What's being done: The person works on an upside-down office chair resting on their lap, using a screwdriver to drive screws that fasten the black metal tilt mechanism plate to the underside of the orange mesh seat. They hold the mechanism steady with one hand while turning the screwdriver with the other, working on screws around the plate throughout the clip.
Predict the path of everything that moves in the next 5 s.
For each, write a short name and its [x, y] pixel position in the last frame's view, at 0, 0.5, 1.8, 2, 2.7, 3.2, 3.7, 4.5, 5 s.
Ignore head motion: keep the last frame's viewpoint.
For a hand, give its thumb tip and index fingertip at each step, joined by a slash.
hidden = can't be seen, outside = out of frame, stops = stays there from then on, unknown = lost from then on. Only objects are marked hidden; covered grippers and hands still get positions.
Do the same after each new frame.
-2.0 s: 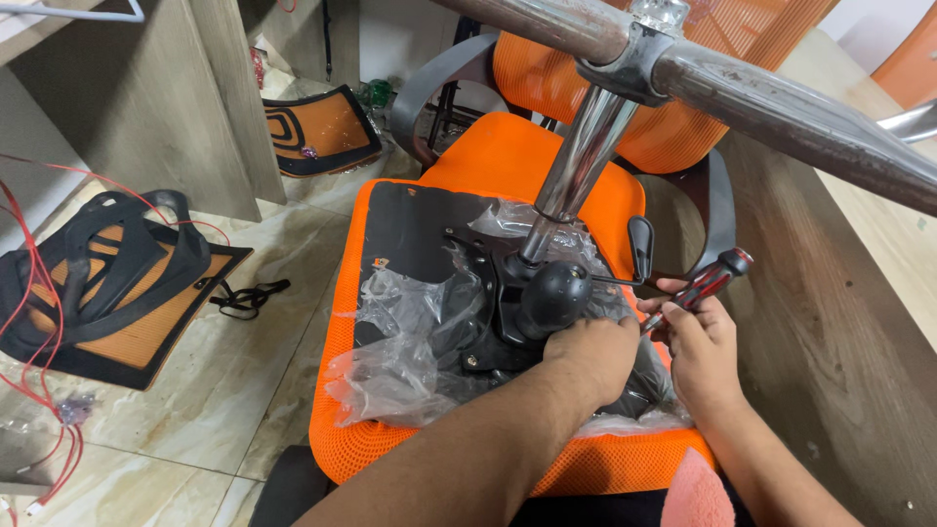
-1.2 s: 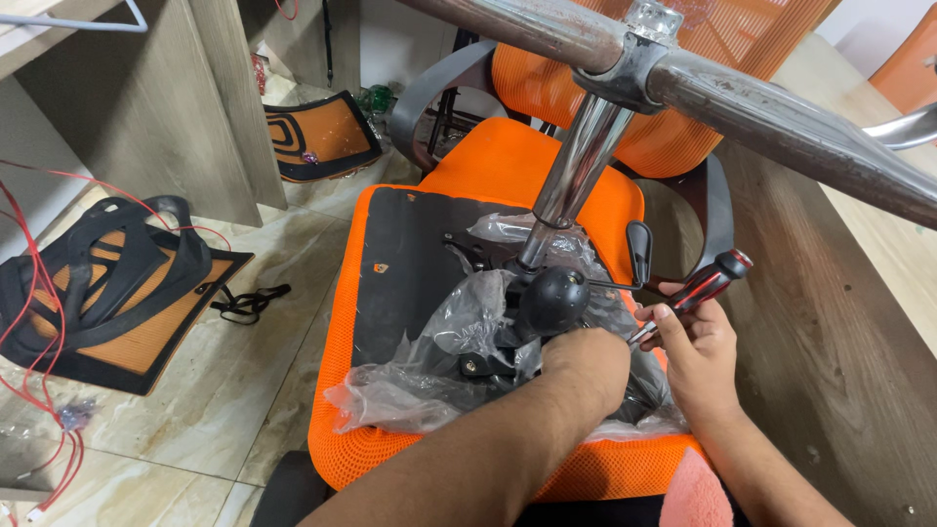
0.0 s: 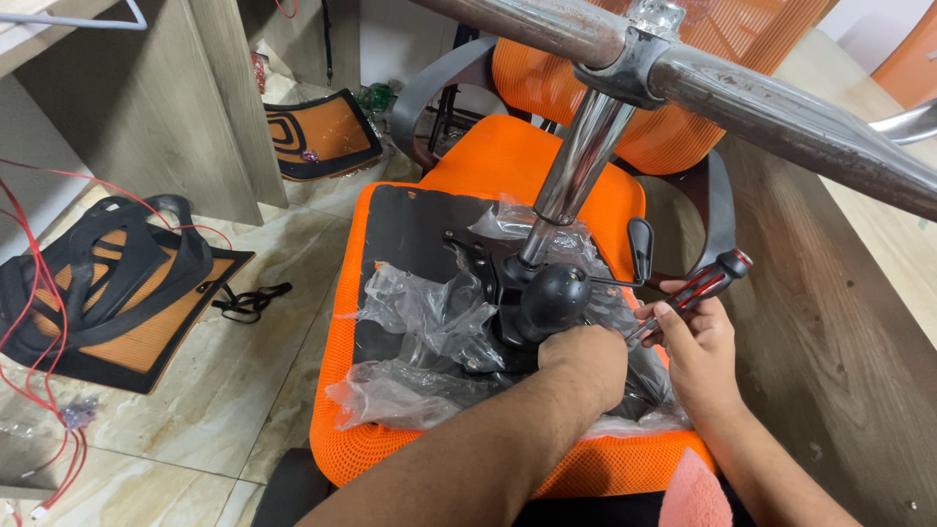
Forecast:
red and black screwdriver: [685, 299] [678, 293] [665, 282] [666, 281] [667, 282] [672, 283] stops

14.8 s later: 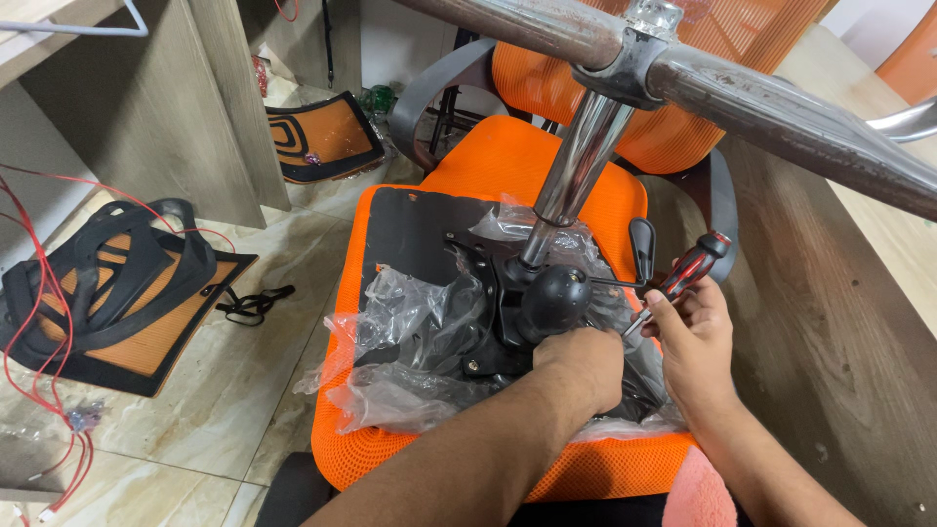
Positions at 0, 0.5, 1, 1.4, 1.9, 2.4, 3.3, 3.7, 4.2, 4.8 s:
red and black screwdriver: [674, 283] [675, 283] [677, 285] [679, 288] [675, 289] [679, 290] [682, 293] [682, 298] [702, 283] [676, 287]
left hand: [599, 384]/[601, 352] [598, 384]/[601, 353] [598, 385]/[600, 353] [598, 385]/[599, 353] [596, 386]/[600, 357] [597, 386]/[600, 354] [597, 387]/[600, 356] [599, 360]/[599, 350] [609, 357]/[605, 347] [634, 364]/[633, 359]
right hand: [654, 296]/[674, 265] [668, 296]/[674, 269] [666, 299]/[678, 264] [672, 298]/[679, 269] [660, 296]/[675, 275] [668, 298]/[682, 273] [677, 295]/[689, 272] [683, 292]/[688, 271] [707, 264]/[719, 260] [652, 283]/[669, 275]

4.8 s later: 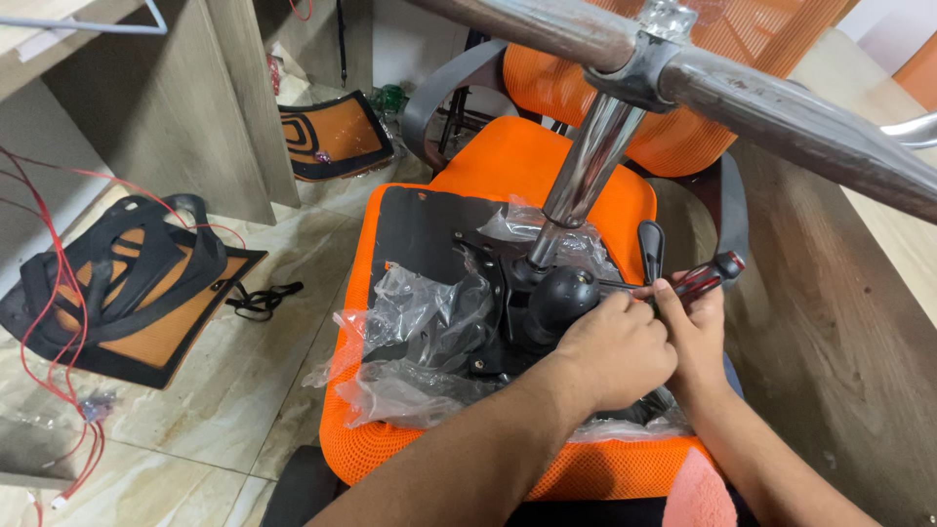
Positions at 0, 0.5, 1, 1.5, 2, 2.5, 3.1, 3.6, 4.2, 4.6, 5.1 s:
red and black screwdriver: [685, 287] [677, 287] [682, 289] [674, 285] [665, 296] [664, 299] [735, 255] [734, 242] [725, 238] [721, 251] [689, 272]
left hand: [642, 364]/[641, 359] [618, 380]/[630, 360] [640, 384]/[637, 384] [634, 269]/[626, 232] [611, 267]/[586, 283] [593, 265]/[598, 276] [595, 264]/[596, 269] [600, 273]/[591, 277] [606, 280]/[591, 284] [615, 277]/[601, 279] [622, 282]/[601, 280]
right hand: [660, 283]/[678, 275] [666, 295]/[681, 269] [682, 289]/[701, 274] [651, 289]/[675, 274] [659, 292]/[674, 269] [655, 288]/[684, 280] [744, 239]/[770, 231] [740, 238]/[769, 213] [718, 244]/[747, 208] [725, 243]/[739, 228] [713, 264]/[711, 272]

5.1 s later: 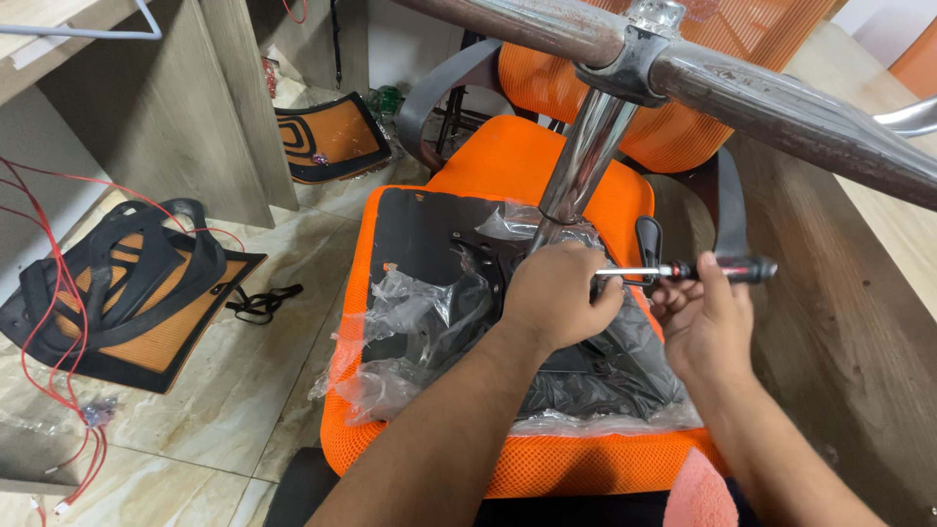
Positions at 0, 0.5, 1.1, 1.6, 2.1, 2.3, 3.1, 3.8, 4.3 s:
red and black screwdriver: [685, 271] [679, 298] [669, 294] [672, 298] [660, 294] [664, 296] [662, 295] [659, 290] [660, 297]
left hand: [617, 281]/[597, 279] [601, 273]/[593, 270] [598, 262]/[585, 275] [596, 257]/[574, 285] [597, 256]/[584, 283] [599, 256]/[585, 281] [599, 248]/[581, 284] [600, 253]/[576, 288] [598, 257]/[573, 285]
right hand: [708, 263]/[706, 270] [678, 287]/[684, 281] [654, 291]/[664, 279] [640, 283]/[648, 291] [652, 292]/[652, 275] [652, 283]/[647, 287] [659, 296]/[649, 279] [654, 293]/[648, 281] [660, 292]/[652, 286]

